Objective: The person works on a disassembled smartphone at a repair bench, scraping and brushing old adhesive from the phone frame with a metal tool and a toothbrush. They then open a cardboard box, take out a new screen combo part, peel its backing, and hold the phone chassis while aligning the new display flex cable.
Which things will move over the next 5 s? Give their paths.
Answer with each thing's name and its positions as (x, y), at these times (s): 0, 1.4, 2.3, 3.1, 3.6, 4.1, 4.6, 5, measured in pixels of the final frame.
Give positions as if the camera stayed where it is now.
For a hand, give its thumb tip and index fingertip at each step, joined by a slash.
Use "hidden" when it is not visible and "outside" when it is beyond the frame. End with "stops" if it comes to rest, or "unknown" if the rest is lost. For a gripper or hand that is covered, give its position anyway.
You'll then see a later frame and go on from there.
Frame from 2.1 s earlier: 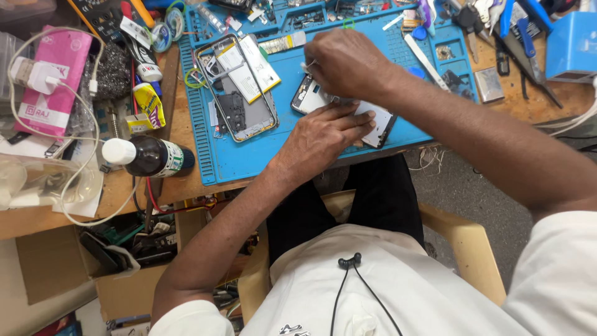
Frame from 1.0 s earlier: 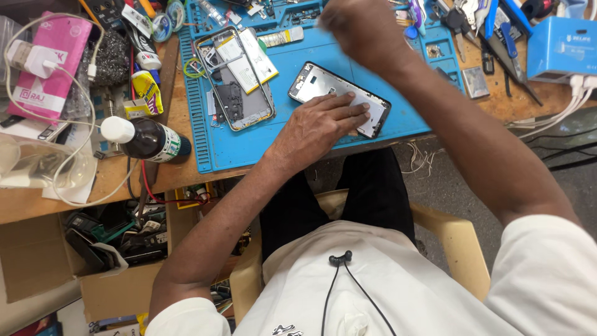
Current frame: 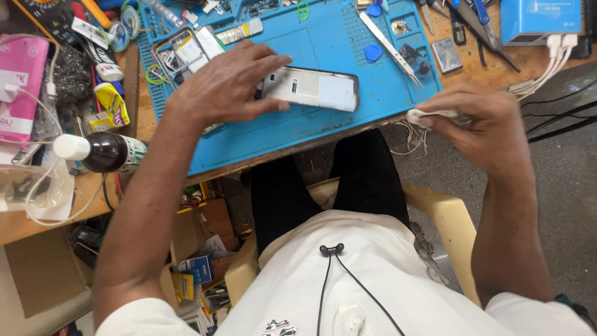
phone frame with silver plate and black rim: (308, 89) (312, 104) (329, 106) (330, 101) stops
crumpled white cloth: (431, 117) (403, 89) (353, 86) (392, 69) (385, 73) (381, 67) (409, 58) (375, 72)
left hand: (280, 106)/(282, 59) (299, 133)/(309, 93) (321, 134)/(327, 100) (323, 133)/(325, 94) (326, 135)/(328, 97) (325, 133)/(329, 94) (323, 130)/(327, 91) (324, 135)/(328, 95)
right hand: (421, 119)/(422, 110) (398, 98)/(398, 82) (364, 83)/(368, 83) (390, 72)/(393, 67) (388, 77)/(389, 74) (377, 75)/(380, 72) (403, 65)/(404, 57) (376, 73)/(378, 73)

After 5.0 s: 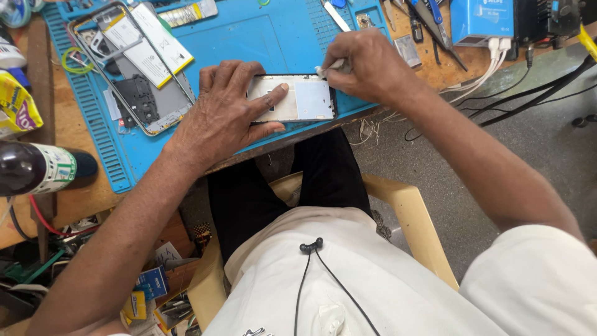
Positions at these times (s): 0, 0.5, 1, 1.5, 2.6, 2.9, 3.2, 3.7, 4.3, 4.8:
phone frame with silver plate and black rim: (289, 98) (286, 92) (293, 96) (297, 94) (293, 86) (282, 93) (280, 90) (285, 83) (285, 83) (290, 86)
crumpled white cloth: (328, 68) (320, 65) (285, 59) (272, 57) outside hidden hidden hidden hidden hidden
long metal tweezers: (337, 18) (337, 18) (337, 18) (337, 18) (337, 18) (337, 18) (365, 26) (372, 56) (312, 166) (267, 115)
left hand: (282, 134)/(283, 92) (279, 127)/(275, 93) (278, 123)/(276, 98) (281, 125)/(281, 100) (279, 115)/(276, 90) (262, 125)/(222, 59) (265, 128)/(215, 53) (289, 165)/(281, 135) (268, 151)/(259, 137) (282, 140)/(202, 58)
right hand: (329, 69)/(331, 69) (319, 67)/(319, 64) (277, 63)/(276, 60) (260, 63)/(257, 59) outside unknown

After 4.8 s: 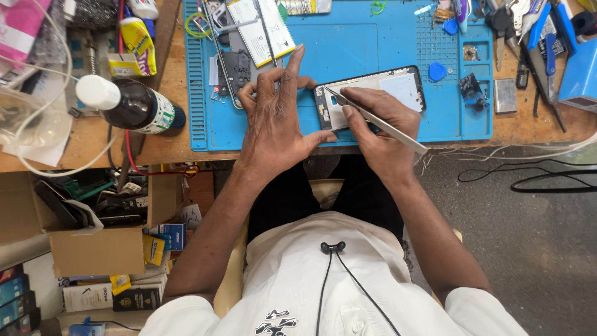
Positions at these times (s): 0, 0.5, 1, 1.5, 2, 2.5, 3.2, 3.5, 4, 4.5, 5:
long metal tweezers: (377, 121) (360, 133) (363, 146) (373, 129) (363, 131) (356, 134) stops
left hand: (339, 145)/(296, 50) (341, 157)/(299, 60) (318, 111)/(315, 106) (263, 162)/(253, 148) (339, 159)/(305, 69) (336, 149)/(308, 68) (333, 147)/(304, 66) (333, 144)/(302, 66) stops
right hand: (346, 110)/(348, 91) (340, 124)/(337, 112) (342, 143)/(343, 133) (348, 124)/(347, 110) (336, 121)/(334, 106) (337, 122)/(335, 108) (330, 118)/(329, 106) (332, 115)/(331, 102) (330, 117)/(328, 102) (335, 109)/(334, 98) (328, 113)/(327, 100)

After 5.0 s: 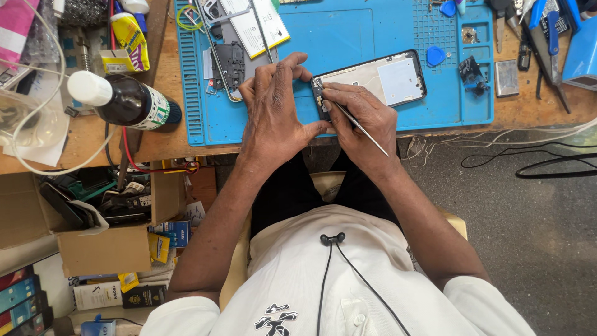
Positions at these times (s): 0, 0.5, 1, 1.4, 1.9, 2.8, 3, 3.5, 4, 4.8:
long metal tweezers: (355, 122) (358, 121) (355, 123) (358, 120) (352, 124) (393, 108) (379, 115) (390, 112) (428, 92) (431, 86)
left hand: (333, 133)/(303, 58) (335, 134)/(305, 60) (332, 133)/(303, 60) (333, 129)/(310, 58) (332, 121)/(309, 59) (330, 130)/(309, 70) (328, 131)/(307, 72) (324, 133)/(304, 75) stops
right hand: (328, 104)/(326, 90) (329, 102)/(328, 91) (329, 101)/(329, 90) (335, 99)/(335, 88) (340, 96)/(339, 85) (370, 84)/(372, 73) (379, 82)/(380, 69) (392, 77)/(395, 67) (412, 73)/(416, 63) (401, 69)/(403, 59)

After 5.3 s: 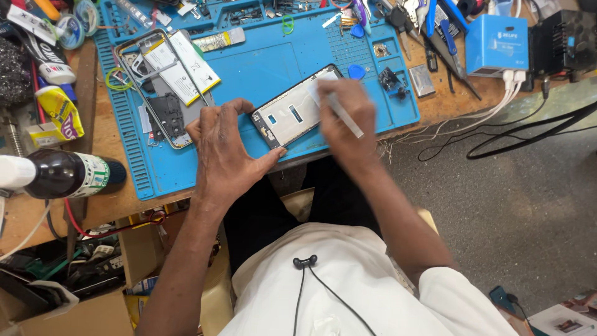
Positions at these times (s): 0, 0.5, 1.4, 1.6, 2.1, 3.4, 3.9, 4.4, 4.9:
long metal tweezers: (339, 109) (306, 135) (306, 135) (310, 131) (298, 82) (304, 64) (297, 77) (341, 96) (314, 107)
left hand: (280, 154)/(249, 109) (285, 151)/(252, 100) (294, 151)/(242, 94) (295, 153)/(243, 95) (299, 155)/(247, 94) (289, 145)/(292, 130) (286, 148)/(292, 131) (290, 153)/(232, 96) (294, 153)/(235, 93)
right hand: (321, 94)/(318, 84) (280, 127)/(279, 118) (278, 123)/(277, 113) (278, 122)/(276, 112) (266, 100)/(267, 95) (270, 86)/(270, 81) (281, 83)/(279, 77) (305, 87)/(305, 81) (276, 110)/(274, 103)

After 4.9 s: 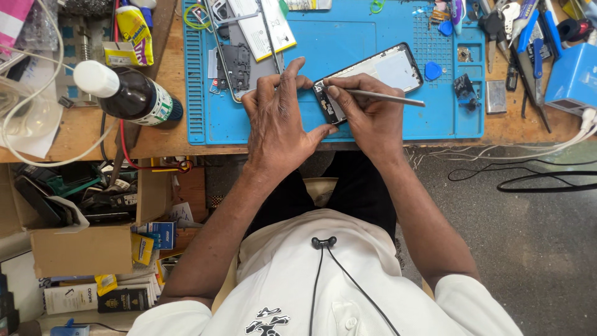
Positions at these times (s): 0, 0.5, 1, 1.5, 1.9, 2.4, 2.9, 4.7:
phone frame with silver plate and black rim: (368, 83) (367, 83) (361, 82) (344, 82) (365, 82) stops
long metal tweezers: (373, 95) (374, 90) (397, 114) (421, 146) (412, 147) (456, 136) (457, 85) (457, 85)
left hand: (336, 137)/(300, 60) (336, 136)/(300, 61) (302, 90)/(295, 75) (280, 73)/(271, 74) (307, 96)/(314, 84) (300, 133)/(302, 136) (299, 127)/(298, 94) (260, 132)/(247, 95)
right hand: (333, 88)/(332, 81) (332, 86)/(333, 78) (350, 103)/(347, 97) (371, 135)/(376, 119) (361, 143)/(365, 129) (422, 137)/(438, 105) (475, 78)/(478, 69) outside

